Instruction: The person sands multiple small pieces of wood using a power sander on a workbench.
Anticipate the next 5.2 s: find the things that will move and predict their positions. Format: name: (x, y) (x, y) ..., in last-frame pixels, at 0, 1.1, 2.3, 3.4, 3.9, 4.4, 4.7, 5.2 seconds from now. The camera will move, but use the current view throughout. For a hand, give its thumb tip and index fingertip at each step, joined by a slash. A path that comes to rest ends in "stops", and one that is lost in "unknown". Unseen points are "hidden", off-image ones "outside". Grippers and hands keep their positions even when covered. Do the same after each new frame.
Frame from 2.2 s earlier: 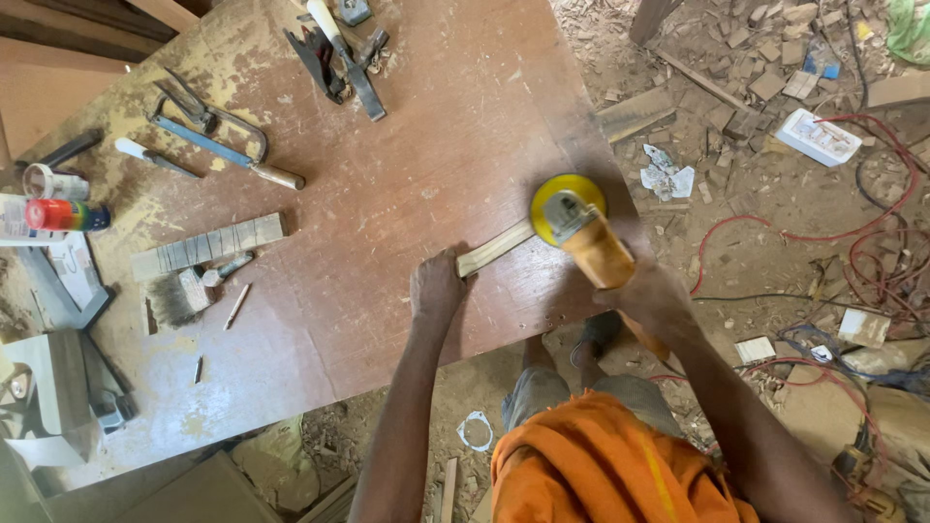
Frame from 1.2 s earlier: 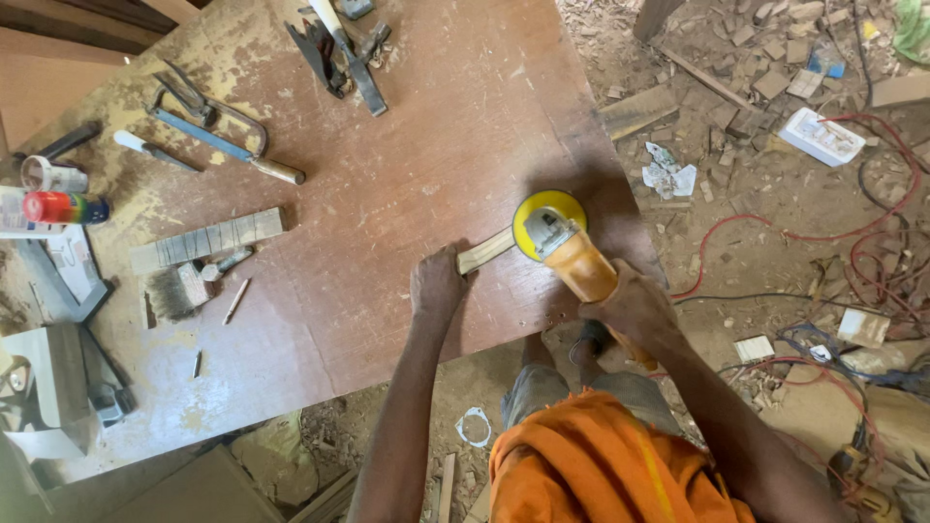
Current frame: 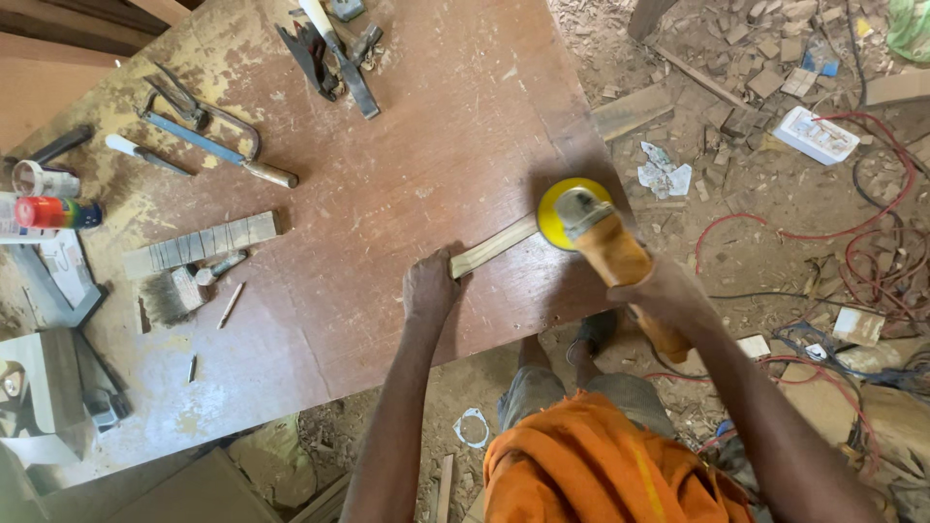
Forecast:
orange power sander with yellow disc: (610, 250) (638, 253) (629, 253) (645, 260) (735, 359) (758, 412) (741, 392) (728, 356)
curved light wooden piece: (497, 244) (496, 242) (495, 240) (499, 239) (486, 248) (475, 243) (501, 238) (557, 212)
left hand: (470, 273)/(456, 248) (463, 267)/(445, 253) (462, 264)/(444, 252) (459, 268)/(444, 259) (480, 275)/(444, 254) (442, 284)/(432, 260) (461, 259)/(456, 253) (525, 239)/(516, 216)
right hand: (611, 302)/(624, 277) (631, 293)/(641, 271) (624, 293)/(629, 275) (638, 300)/(645, 276) (716, 387)/(728, 379) (734, 436)/(735, 435) (715, 417)/(718, 413) (705, 383)/(708, 382)

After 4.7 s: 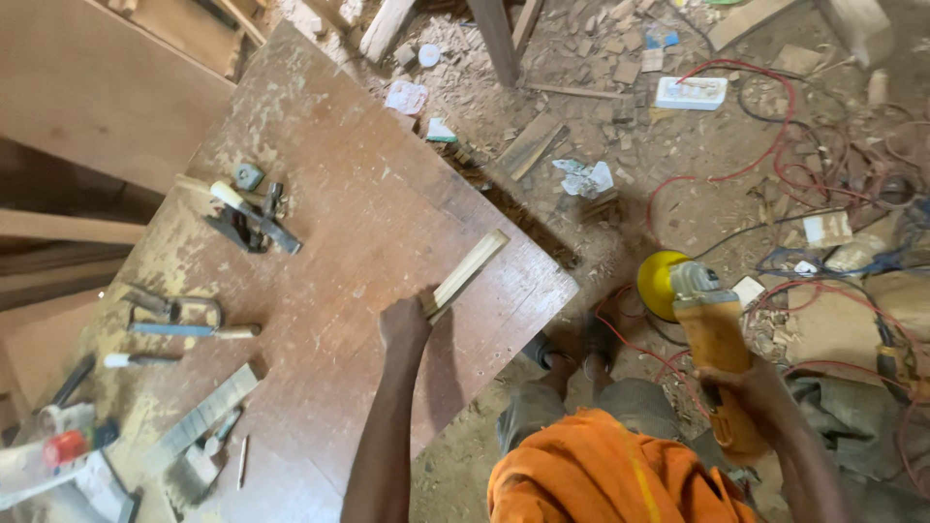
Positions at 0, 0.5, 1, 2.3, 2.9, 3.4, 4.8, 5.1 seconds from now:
orange power sander with yellow disc: (713, 340) (690, 311) (682, 246) (643, 216) (620, 231) (650, 234) (635, 224) (632, 224)
curved light wooden piece: (455, 283) (486, 243) (500, 242) stops
left hand: (426, 314)/(421, 311) (467, 276)/(454, 260) (463, 273)/(460, 267) stops
right hand: (699, 373)/(704, 368) (679, 345)/(685, 342) (688, 277)/(686, 274) (657, 231)/(649, 247) (637, 258)/(623, 244) (665, 243)/(656, 264) (651, 237)/(641, 255) (651, 243)/(635, 248)

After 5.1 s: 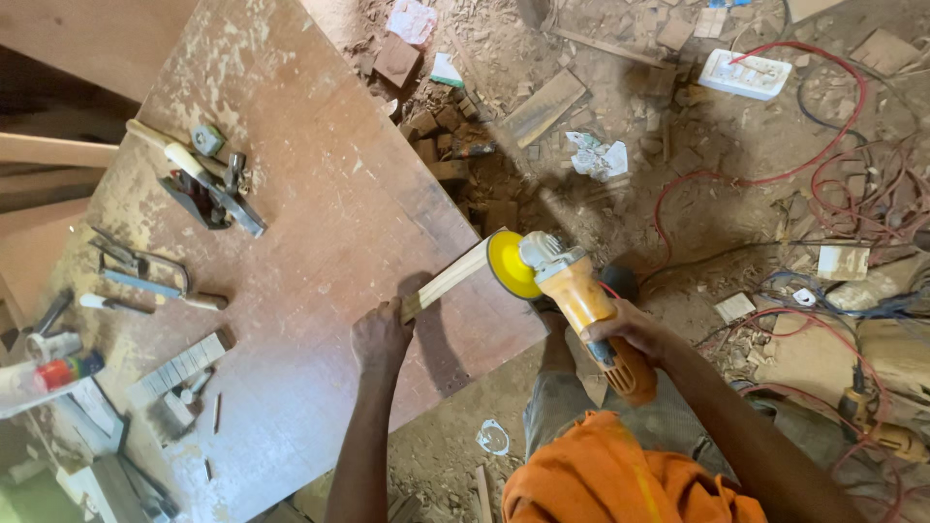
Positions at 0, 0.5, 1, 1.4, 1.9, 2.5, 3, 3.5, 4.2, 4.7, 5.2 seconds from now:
orange power sander with yellow disc: (580, 301) (597, 291) (582, 281) (594, 278) (577, 294) (592, 287) (577, 285) (593, 276) (590, 268) (585, 291) (589, 280)
right hand: (590, 335)/(579, 324) (605, 314)/(594, 324) (594, 304)/(583, 306) (602, 293)/(594, 306) (592, 322)/(579, 328) (600, 305)/(591, 320) (596, 307)/(579, 310) (600, 300)/(589, 308) (594, 293)/(589, 295) (595, 314)/(585, 319) (593, 311)/(588, 303)

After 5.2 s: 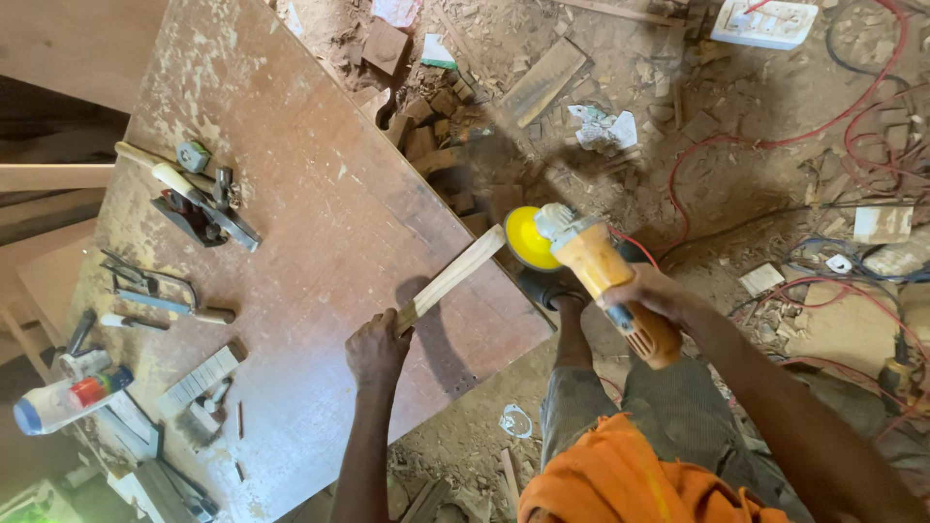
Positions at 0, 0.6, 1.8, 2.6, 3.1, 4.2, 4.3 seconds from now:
orange power sander with yellow disc: (599, 270) (584, 281) (598, 276) (594, 264) (676, 262) (781, 362) (790, 362)
curved light wooden piece: (443, 282) (441, 285) (448, 285) (445, 286) (454, 270) (399, 307) (363, 245)
left hand: (410, 328)/(393, 326) (410, 329)/(394, 325) (414, 337)/(395, 329) (414, 336)/(395, 328) (418, 310)/(407, 306) (439, 244)/(425, 211) (381, 248)/(330, 216)
right hand: (604, 305)/(600, 294) (599, 314)/(590, 308) (610, 302)/(598, 302) (606, 287)/(599, 289) (691, 286)/(679, 298) (774, 389)/(751, 378) (784, 388)/(758, 381)

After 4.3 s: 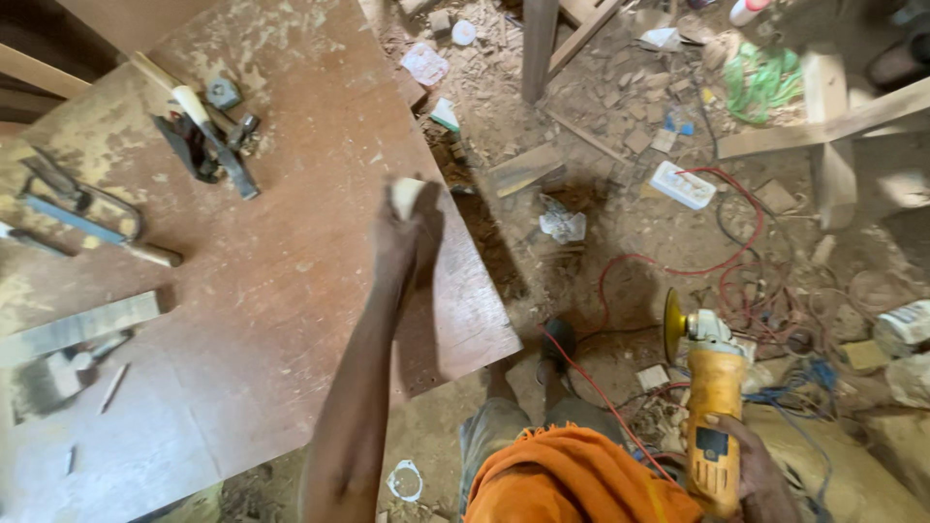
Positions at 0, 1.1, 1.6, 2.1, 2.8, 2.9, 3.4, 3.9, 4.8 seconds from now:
orange power sander with yellow disc: (713, 392) (689, 341) (606, 310) (590, 296) (561, 298) (551, 299) (518, 300) stops
curved light wooden piece: (405, 203) (465, 279) (488, 269) (459, 281) (436, 289) (437, 286) (440, 292) stops
left hand: (420, 212)/(389, 166) (441, 299)/(414, 276) (457, 294)/(437, 283) (432, 308)/(413, 291) (412, 324)/(388, 309) (413, 323)/(387, 307) (418, 327)/(393, 311) stops
right hand: (709, 411)/(687, 409) (691, 368)/(676, 366) (605, 348)/(601, 330) (587, 341)/(589, 309) (557, 344)/(563, 309) (547, 345)/(552, 311) (517, 345)/(531, 301) (516, 347)/(535, 304) (512, 348)/(527, 307)

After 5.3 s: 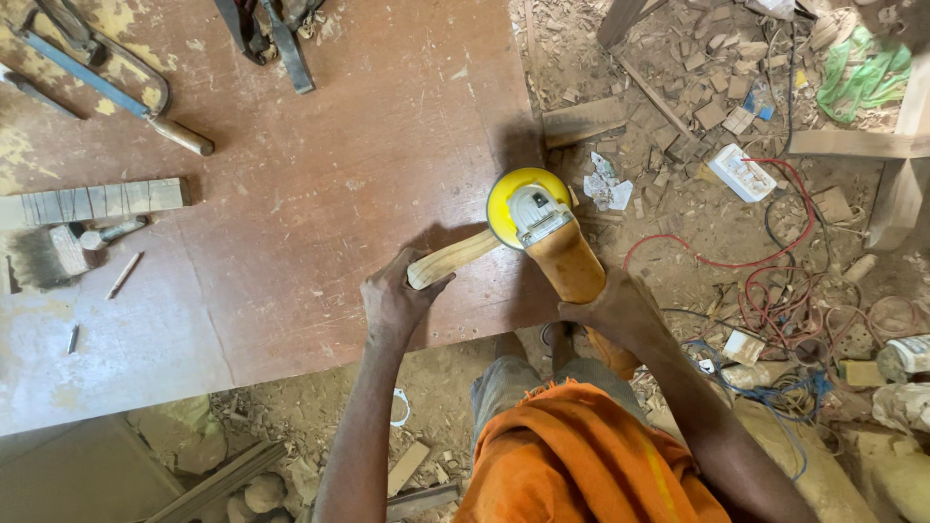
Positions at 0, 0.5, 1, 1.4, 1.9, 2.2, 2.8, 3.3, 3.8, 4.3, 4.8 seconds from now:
orange power sander with yellow disc: (564, 261) (582, 253) (565, 265) (562, 265) (574, 258) (574, 262) (560, 263) (566, 256) (576, 261) (641, 262) (655, 267)
curved light wooden piece: (481, 243) (482, 242) (483, 243) (481, 243) (482, 245) (480, 245) (479, 246) (483, 245) (481, 243) (460, 251) (463, 250)
left hand: (451, 273)/(425, 256) (451, 274)/(425, 257) (454, 273)/(428, 254) (453, 275)/(427, 258) (452, 277)/(426, 260) (450, 277)/(423, 259) (451, 276)/(423, 260) (452, 277)/(425, 262) (450, 277)/(422, 258) (419, 292)/(395, 276) (421, 297)/(390, 273)
right hand: (563, 314)/(586, 277) (572, 307)/(609, 266) (562, 318)/(581, 279) (560, 316)/(578, 276) (567, 310)/(602, 269) (568, 315)/(593, 267) (558, 317)/(574, 277) (564, 311)/(595, 264) (568, 315)/(596, 270) (621, 314)/(647, 277) (636, 323)/(658, 288)

